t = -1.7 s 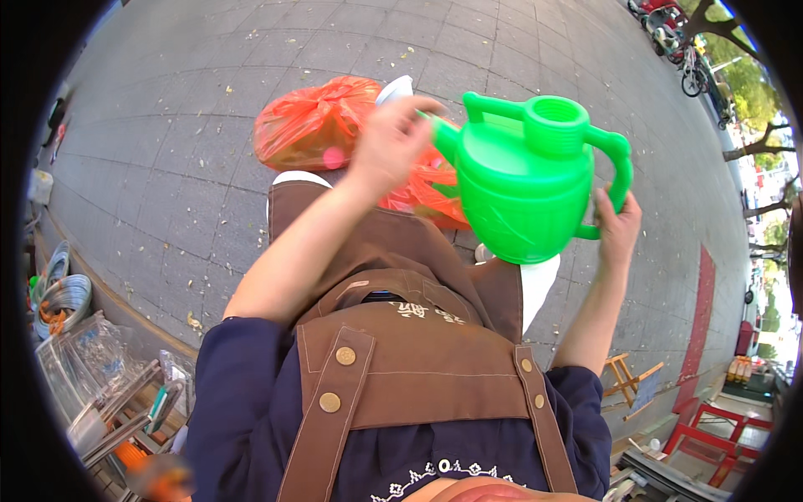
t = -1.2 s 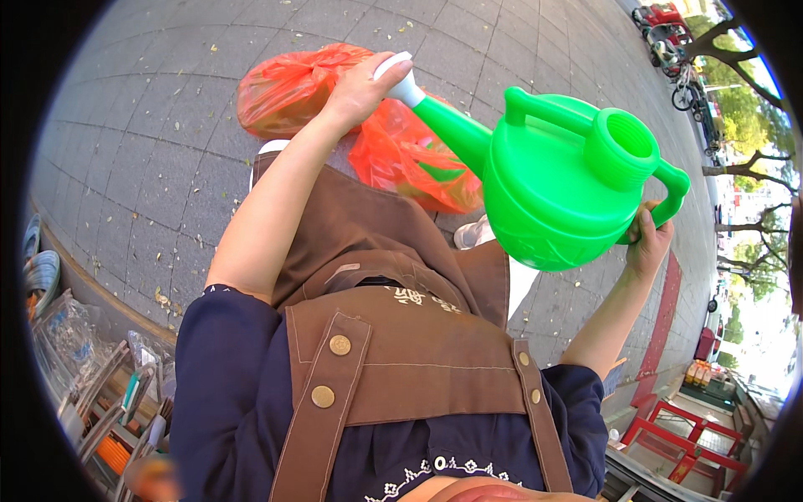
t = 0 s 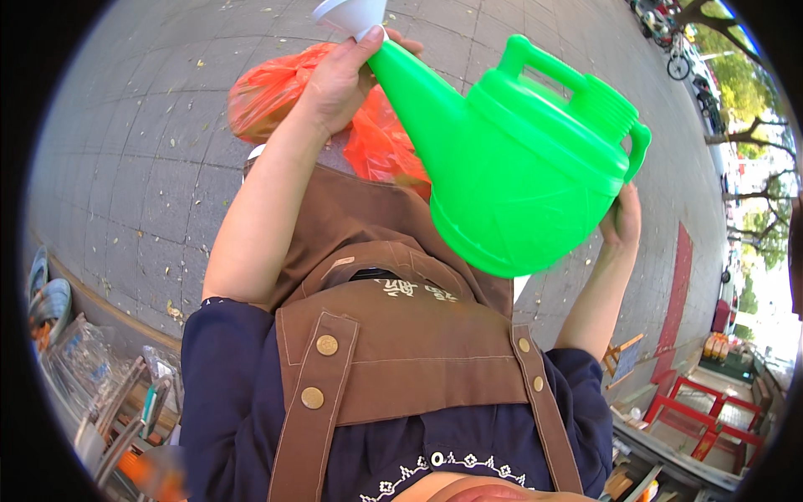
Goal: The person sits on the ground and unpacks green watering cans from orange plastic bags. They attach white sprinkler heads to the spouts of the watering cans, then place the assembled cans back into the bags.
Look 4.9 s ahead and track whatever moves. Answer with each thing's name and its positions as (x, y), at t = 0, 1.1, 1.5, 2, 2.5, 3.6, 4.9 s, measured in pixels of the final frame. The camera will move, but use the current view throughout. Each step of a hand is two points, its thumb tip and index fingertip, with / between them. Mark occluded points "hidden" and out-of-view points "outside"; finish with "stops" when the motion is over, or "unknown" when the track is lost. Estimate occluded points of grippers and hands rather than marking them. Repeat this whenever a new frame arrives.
green watering can with white sprinkler head: (527, 176) (522, 243) (515, 247) (531, 233) stops
green watering can: hidden hidden hidden hidden hidden (421, 162) (456, 138)
orange plastic bag: (383, 144) (383, 144) (383, 144) (383, 144) (380, 145) (383, 166) (423, 156)
left hand: (378, 29)/(404, 36) (414, 157)/(414, 162) (417, 159)/(418, 163) (416, 170)/(414, 162) (382, 145)/(382, 140) (415, 189)/(417, 167) (483, 159)/(482, 169)
right hand: (624, 170)/(612, 166) (514, 263)/(514, 266) (491, 277)/(492, 280) (562, 193)/(559, 193) (507, 146)/(506, 143) (504, 152)/(500, 144) (509, 149)/(507, 143)

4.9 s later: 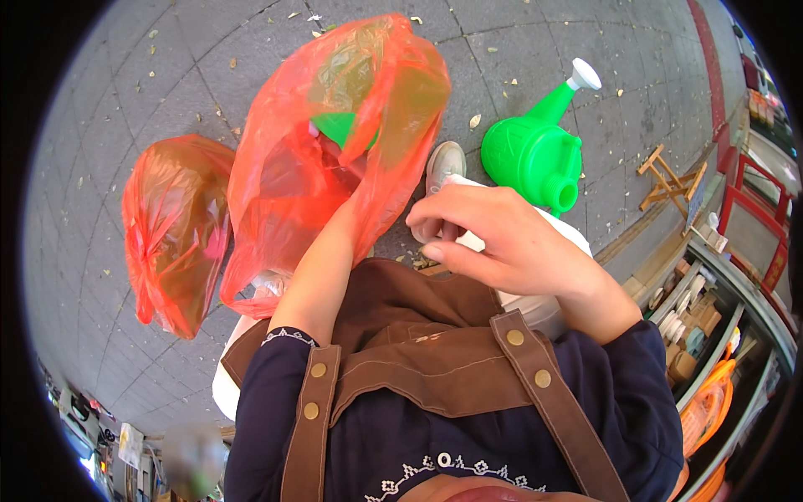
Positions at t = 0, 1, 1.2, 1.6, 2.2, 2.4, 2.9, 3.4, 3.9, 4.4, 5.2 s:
green watering can: (345, 125) (317, 248) (338, 201) (336, 231) (324, 202) (326, 204) (301, 355) (382, 494) outside outside outside
white sprinkler head: hidden hidden hidden hidden (331, 189) (318, 183) (144, 253) hidden outside outside hidden
orange plastic bag: (333, 151) (282, 312) (301, 257) (341, 250) (314, 206) (306, 217) (253, 390) (504, 479) stops
left hand: (407, 138)/(419, 126) (350, 318)/(323, 254) (328, 302)/(302, 249) (282, 202)/(281, 189) (325, 187)/(320, 181) (316, 186)/(315, 182) (134, 274)/(135, 261) outside outside outside outside
right hand: (434, 254)/(421, 221) (340, 303)/(294, 312) (362, 246)/(316, 249) (365, 208)/(340, 168) (350, 211)/(341, 171) (348, 192)/(341, 151) (420, 343)/(370, 329) outside outside outside unknown

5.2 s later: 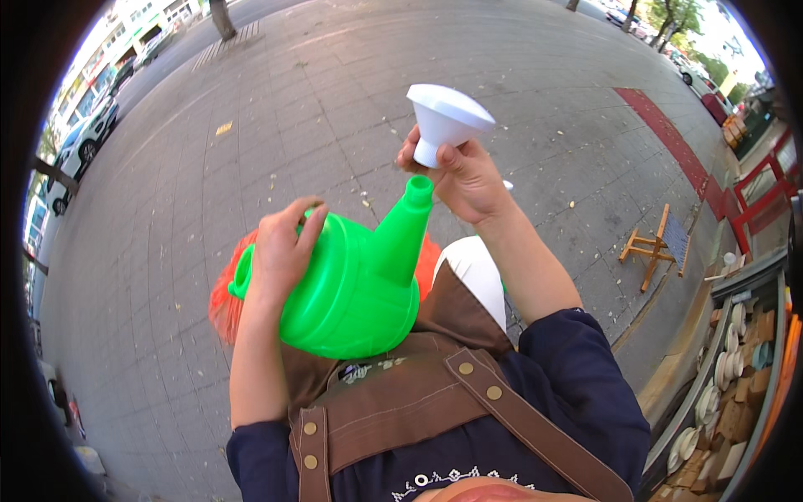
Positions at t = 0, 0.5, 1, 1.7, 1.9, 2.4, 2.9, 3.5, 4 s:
white sprinkler head: (445, 119) (433, 146) (448, 156) (451, 165) (443, 164) (449, 169) (417, 171) (410, 189) (445, 146)
left hand: (326, 213)/(320, 202) (331, 211)/(329, 209) (355, 207)/(349, 206) (350, 213)/(344, 211) (348, 214)/(343, 214) (347, 221)/(341, 220) (333, 225)/(329, 227) (328, 231)/(324, 236) (335, 261)/(325, 242)
right hand: (442, 151)/(413, 134) (429, 181)/(407, 166) (452, 189)/(426, 177) (438, 204)/(421, 181) (445, 200)/(420, 179) (435, 212)/(413, 182) (412, 208)/(394, 181) (413, 220)/(392, 192) (423, 193)/(399, 176)

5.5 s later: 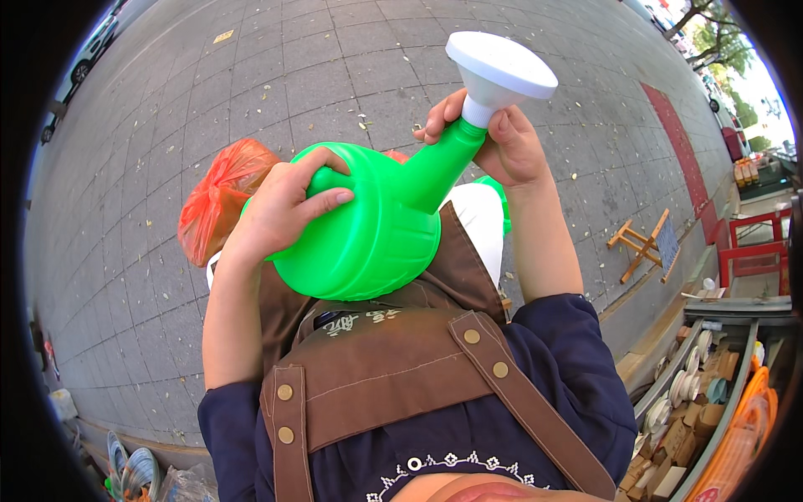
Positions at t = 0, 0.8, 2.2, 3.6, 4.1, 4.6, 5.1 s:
green watering can: (355, 223) (349, 225) (352, 227) (346, 228) (335, 229) (335, 231) (311, 253)
white sprinkler head: (498, 75) (496, 85) (472, 88) (515, 114) (520, 124) (503, 83) (492, 87)
left hand: (346, 197)/(338, 176) (352, 193)/(344, 175) (333, 215)/(328, 192) (351, 214)/(345, 191) (354, 217)/(351, 194) (348, 209)/(342, 184) (346, 220)/(334, 187)
right hand: (507, 117)/(442, 111) (469, 122)/(446, 117) (439, 154)/(428, 145) (466, 158)/(468, 154) (459, 129)/(457, 131) (494, 138)/(445, 112) (458, 122)/(430, 91)

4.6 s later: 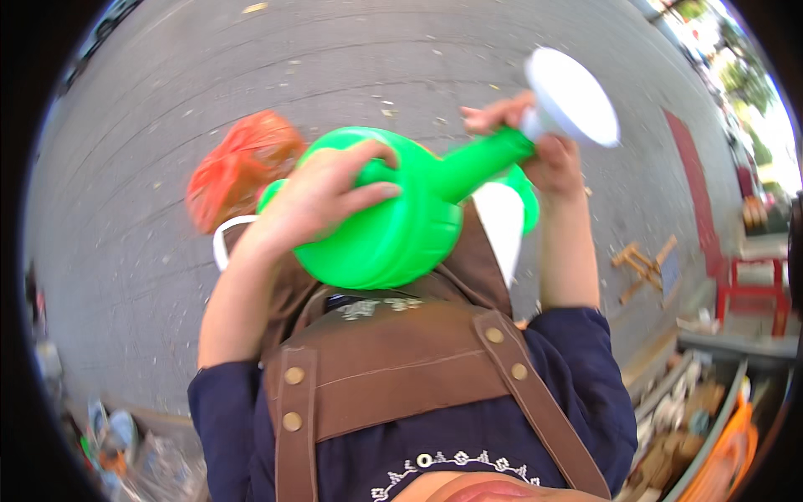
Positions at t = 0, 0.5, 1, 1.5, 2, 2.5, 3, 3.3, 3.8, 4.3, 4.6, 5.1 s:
green watering can: (376, 211) (345, 230) (337, 230) (367, 209) (370, 215) (365, 209) (360, 205) (358, 202) (375, 212) (421, 234) (411, 209) (431, 207)
white sprinkler head: (568, 100) (560, 102) (585, 141) (579, 129) (573, 110) (573, 118) (499, 74) (542, 84) (532, 81) (273, 129) (269, 159) (324, 260)
left hand: (395, 191)/(391, 165) (391, 202)/(382, 167) (401, 217)/(391, 184) (376, 206)/(376, 179) (380, 204)/(376, 176) (372, 194)/(374, 167) (368, 179)/(363, 157) (368, 181)/(361, 160) (378, 187)/(374, 168) (283, 146)/(273, 80) (274, 180)/(275, 118) (314, 273)/(357, 242)
right hand: (552, 150)/(507, 115) (524, 128)/(496, 92) (537, 130)/(507, 120) (492, 151)/(480, 145) (511, 134)/(502, 137) (506, 139)/(501, 134) (480, 106)/(471, 74) (530, 103)/(485, 88) (494, 110)/(472, 100) (316, 187)/(323, 142) (342, 208)/(343, 176) (389, 120)/(381, 81)

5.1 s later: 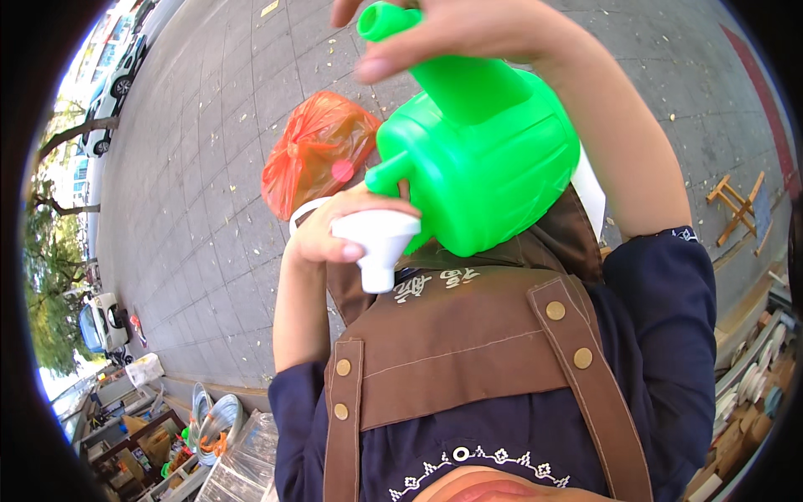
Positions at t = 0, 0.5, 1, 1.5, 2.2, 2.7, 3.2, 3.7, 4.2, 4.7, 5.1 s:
green watering can: (477, 163) (481, 183) (496, 183) (497, 170) (491, 178) (485, 176) (484, 167) (462, 175) (461, 147) (460, 156) (453, 179)
white sprinkler head: (376, 241) (229, 157) (240, 184) (251, 208) (273, 239) (279, 238) (276, 238) (285, 185) (304, 153) outside (375, 25)
left hand: (363, 260)/(413, 213) (208, 188)/(195, 112) (225, 245)/(192, 139) (262, 247)/(222, 146) (286, 297)/(249, 188) (322, 290)/(257, 192) (325, 267)/(252, 181) (308, 194)/(280, 134) (343, 186)/(286, 50) (370, 172)/(364, 125) (360, 161)/(353, 148)
right hand: (384, 81)/(370, 40) (373, 155)/(372, 102) (371, 178)/(362, 133) (378, 195)/(370, 161) (374, 208)/(374, 183) (376, 205)/(375, 180) (370, 211)/(366, 180) (370, 175)/(358, 150) (373, 141)/(347, 116) (382, 57)/(370, 25) (403, 123)/(370, 102)

